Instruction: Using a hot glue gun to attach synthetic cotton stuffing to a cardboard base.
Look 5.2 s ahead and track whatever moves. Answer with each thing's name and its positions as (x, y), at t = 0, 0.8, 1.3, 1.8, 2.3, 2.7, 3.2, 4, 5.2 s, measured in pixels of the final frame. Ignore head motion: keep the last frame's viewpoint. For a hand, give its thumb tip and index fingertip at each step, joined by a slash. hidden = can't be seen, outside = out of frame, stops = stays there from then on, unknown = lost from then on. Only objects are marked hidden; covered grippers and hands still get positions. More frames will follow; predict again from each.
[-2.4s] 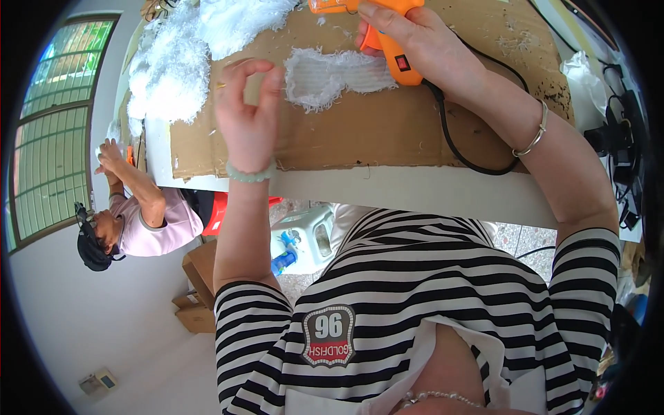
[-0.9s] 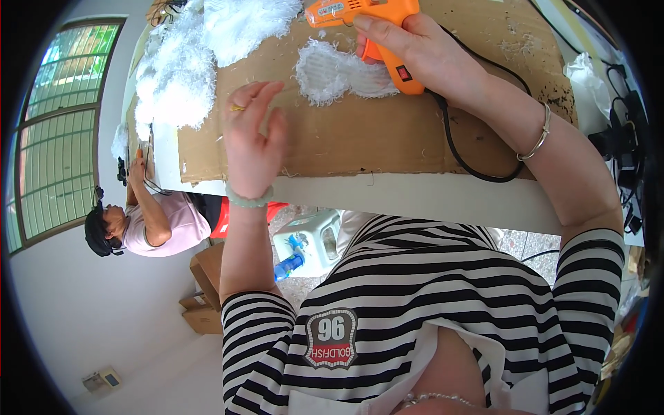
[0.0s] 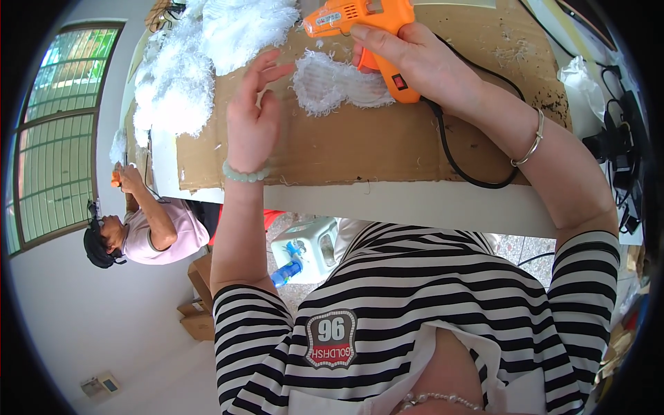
orange hot glue gun: (378, 35) (378, 32) (381, 29) (381, 27) (426, 28) (437, 26) (423, 25) hidden (363, 49)
white furry fabric piece: (338, 84) (338, 84) (338, 84) (338, 84) (338, 84) (338, 84) (338, 84) (350, 74) (277, 119)
left hand: (275, 103)/(282, 61) (275, 98)/(296, 66) (275, 78)/(293, 44) (279, 72)/(302, 48) (431, 307)/(463, 294) (474, 333)/(498, 323) (494, 388)/(513, 376) (297, 67)/(287, 54) (245, 133)/(227, 114)
right hand: (354, 33)/(359, 56) (356, 27)/(358, 56) (361, 21)/(360, 51) (360, 15)/(358, 45) outside outside outside unknown

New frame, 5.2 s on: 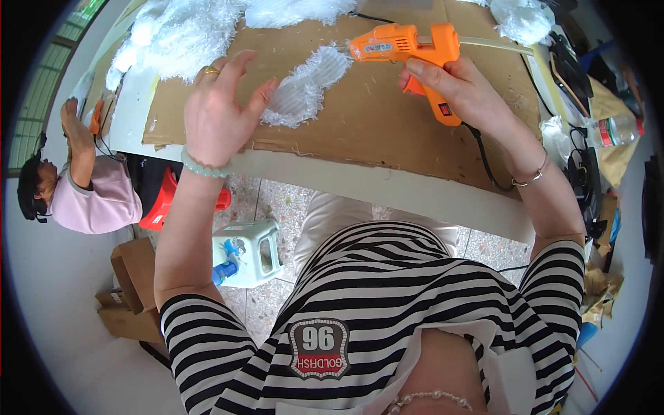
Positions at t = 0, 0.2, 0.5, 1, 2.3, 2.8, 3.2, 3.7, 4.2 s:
orange hot glue gun: (423, 57) (421, 51) (409, 50) (396, 51) (406, 50) (396, 43) (407, 54) (406, 65) (392, 68)
white furry fabric piece: (306, 86) (322, 73) (323, 70) (322, 68) (324, 69) (323, 68) (321, 70) (319, 68) (315, 83)
left hand: (266, 88)/(259, 60) (305, 100)/(312, 81) (315, 110)/(319, 91) (320, 112)/(321, 89) (321, 114)/(322, 93) (320, 114)/(322, 93) (319, 113)/(321, 94) (310, 111)/(314, 90) (286, 107)/(301, 83)
right hand: (411, 67)/(404, 73) (410, 61)/(403, 66) (398, 65)/(395, 64) (383, 68)/(387, 62) (399, 69)/(408, 71) (389, 60)/(403, 65) (400, 71)/(409, 72) (399, 87)/(406, 79) (387, 91)/(394, 80)

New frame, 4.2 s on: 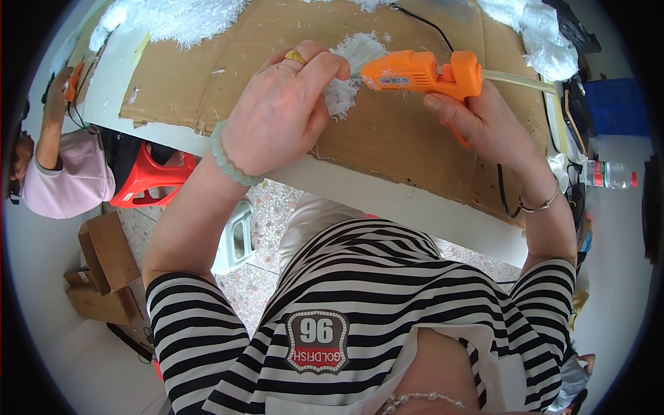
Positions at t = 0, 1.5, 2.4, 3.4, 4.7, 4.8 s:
orange hot glue gun: (436, 80) (516, 69) (505, 70) (502, 75) stops
white furry fabric piece: (348, 75) (325, 76) (343, 88) (345, 87) (347, 76) (345, 76)
left hand: (311, 96)/(340, 73) (354, 33)/(357, 31) (357, 49)/(373, 55) (346, 60)/(351, 64) (338, 62)/(340, 58) (338, 62)/(339, 59)
right hand: (428, 103)/(432, 90) (524, 61)/(503, 60) (513, 58)/(492, 60) (511, 55)/(490, 58) stops

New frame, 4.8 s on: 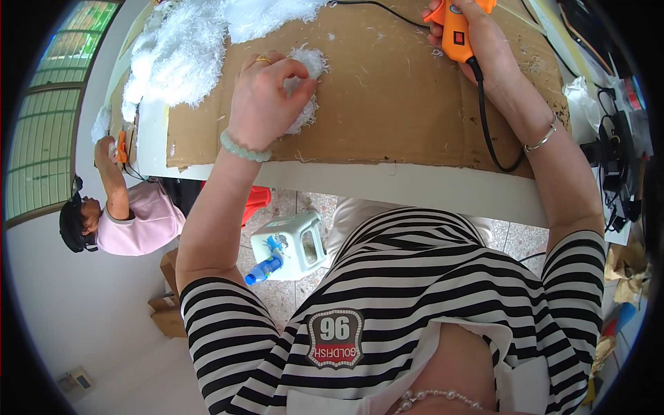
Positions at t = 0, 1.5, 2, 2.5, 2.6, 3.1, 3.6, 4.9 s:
orange hot glue gun: (458, 16) (451, 7) (448, 8) (450, 8) (450, 8) (449, 8) (452, 6) outside
white furry fabric piece: (304, 88) (289, 98) stops
left hand: (301, 77)/(300, 75) (271, 68)/(290, 53) (263, 73)/(281, 60) (264, 65)/(291, 59) (249, 53)/(274, 37) (259, 53)/(279, 44) (223, 97)/(221, 94) (271, 96)/(243, 62)

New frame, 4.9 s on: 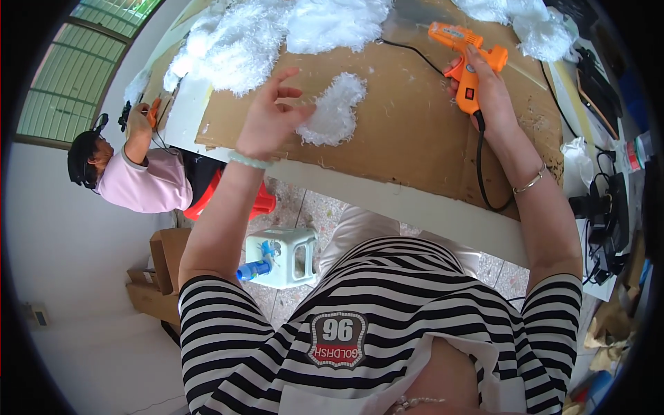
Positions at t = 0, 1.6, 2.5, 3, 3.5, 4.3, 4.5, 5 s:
orange hot glue gun: (470, 58) (481, 65) (476, 64) (464, 60) (463, 58) (477, 52) (487, 42) (478, 44)
white furry fabric piece: (334, 110) (190, 48) hidden hidden hidden hidden hidden hidden
clear plastic piece: hidden hidden hidden hidden hidden (408, 19) (439, 34) (443, 46)
left hand: (314, 106)/(297, 71) (183, 54)/(180, 55) (261, 0)/outside outside outside (381, 2)/outside (414, 22)/(419, 16) (435, 51)/(436, 39)
right hand: (471, 46)/(457, 58) (485, 57)/(469, 72) (477, 54)/(462, 69) (465, 47)/(446, 64) (463, 46)/(445, 62) (462, 50)/(456, 53) (465, 45)/(465, 36) (457, 46)/(452, 37)

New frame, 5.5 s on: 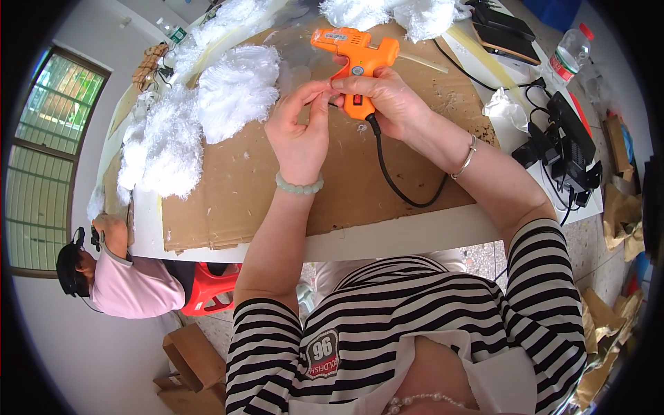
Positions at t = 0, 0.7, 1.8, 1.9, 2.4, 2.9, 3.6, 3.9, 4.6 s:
orange hot glue gun: (359, 62) (375, 46) (354, 73) (353, 71) (365, 61) (366, 64) (388, 81) (383, 86) (370, 63)
white furry fabric piece: hidden hidden hidden hidden hidden (179, 66) (322, 174) stops
clear plastic piece: (330, 88) (294, 81) hidden hidden hidden hidden hidden hidden hidden
left hand: (324, 96)/(321, 84) (291, 88)/(284, 79) (180, 205)/(177, 202) (176, 199)/(171, 199) (231, 78)/(224, 68) (163, 70)/(165, 67) (278, 133)/(271, 114) (320, 171)/(312, 161) (299, 157)/(296, 140)
right hand: (336, 81)/(337, 65) (352, 69)/(350, 50) (347, 96)/(320, 84) (345, 92)/(321, 81) (353, 75)/(339, 71) (351, 72)/(339, 70) (368, 46)/(356, 46) (361, 50)/(354, 52) (353, 59)/(345, 60)

